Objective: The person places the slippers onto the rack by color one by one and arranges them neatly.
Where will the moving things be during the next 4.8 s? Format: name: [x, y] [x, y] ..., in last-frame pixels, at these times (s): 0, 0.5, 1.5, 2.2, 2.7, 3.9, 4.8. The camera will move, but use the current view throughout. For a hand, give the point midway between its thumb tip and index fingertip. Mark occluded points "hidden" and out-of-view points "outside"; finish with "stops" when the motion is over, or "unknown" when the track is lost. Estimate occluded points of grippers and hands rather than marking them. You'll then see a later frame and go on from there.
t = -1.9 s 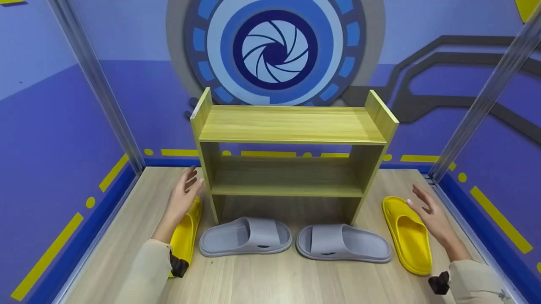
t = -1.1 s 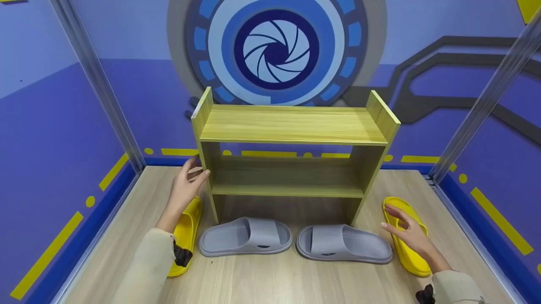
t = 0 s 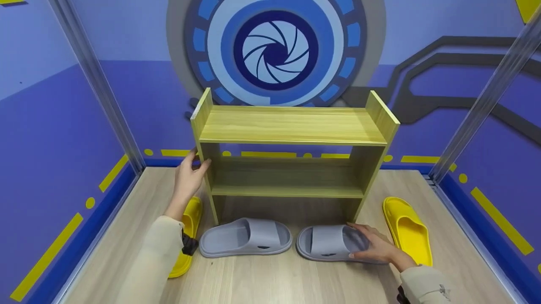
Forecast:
gray slipper: [343, 244] [343, 244] [344, 245] [343, 242] [342, 238] [346, 200] [345, 169]
right hand: [352, 241] [349, 244] [351, 245] [352, 241] [352, 237] [360, 202] [359, 173]

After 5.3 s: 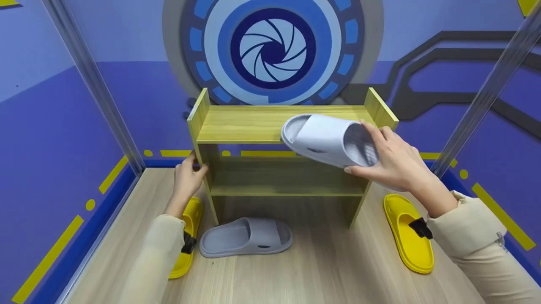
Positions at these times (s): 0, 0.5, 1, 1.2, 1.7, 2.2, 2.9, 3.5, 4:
gray slipper: [340, 144] [337, 132] [338, 130] [338, 129] [336, 127] [328, 122] [323, 119] stops
right hand: [356, 149] [349, 132] [354, 131] [355, 134] [346, 129] [335, 127] [327, 124] [323, 121] [328, 114]

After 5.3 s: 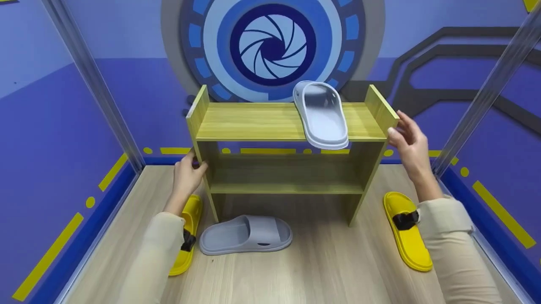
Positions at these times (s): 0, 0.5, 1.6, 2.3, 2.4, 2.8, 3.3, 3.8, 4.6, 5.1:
gray slipper: [246, 235] [246, 235] [246, 235] [246, 235] [246, 235] [246, 235] [246, 235] [246, 235] [250, 239] [257, 239]
left hand: [209, 159] [209, 159] [209, 156] [238, 193] [242, 202] [248, 227] [243, 233] [241, 235] [244, 239] [251, 239]
right hand: [396, 125] [377, 153] [374, 161] stops

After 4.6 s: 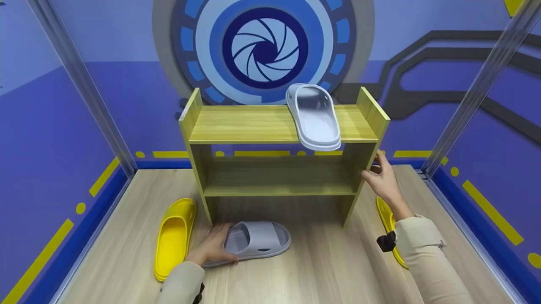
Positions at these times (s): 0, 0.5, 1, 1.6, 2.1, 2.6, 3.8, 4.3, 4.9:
gray slipper: [244, 242] [252, 241] [260, 240] [264, 229] [266, 217] [257, 198] [235, 145] [232, 135] [240, 129]
left hand: [239, 243] [246, 242] [255, 240] [256, 229] [256, 216] [247, 198] [223, 147] [227, 139] [235, 131]

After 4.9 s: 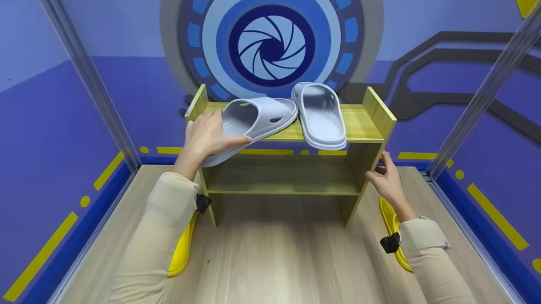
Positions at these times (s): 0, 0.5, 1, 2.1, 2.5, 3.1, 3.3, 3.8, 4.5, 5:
gray slipper: [246, 126] [245, 126] [243, 127] [262, 123] [268, 118] stops
left hand: [240, 129] [238, 126] [216, 140] [256, 142] [267, 136] [271, 132] [269, 133] [244, 139] [194, 165] [178, 197]

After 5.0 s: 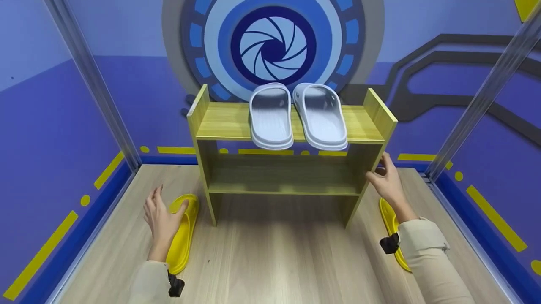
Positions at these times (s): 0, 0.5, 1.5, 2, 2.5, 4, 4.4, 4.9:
yellow slipper: [178, 233] [178, 233] [177, 233] [176, 232] [176, 233] [170, 244] [178, 244] [194, 236]
left hand: [179, 196] [179, 216] [179, 229] [180, 231] [179, 234] [175, 244] [182, 242] [196, 234]

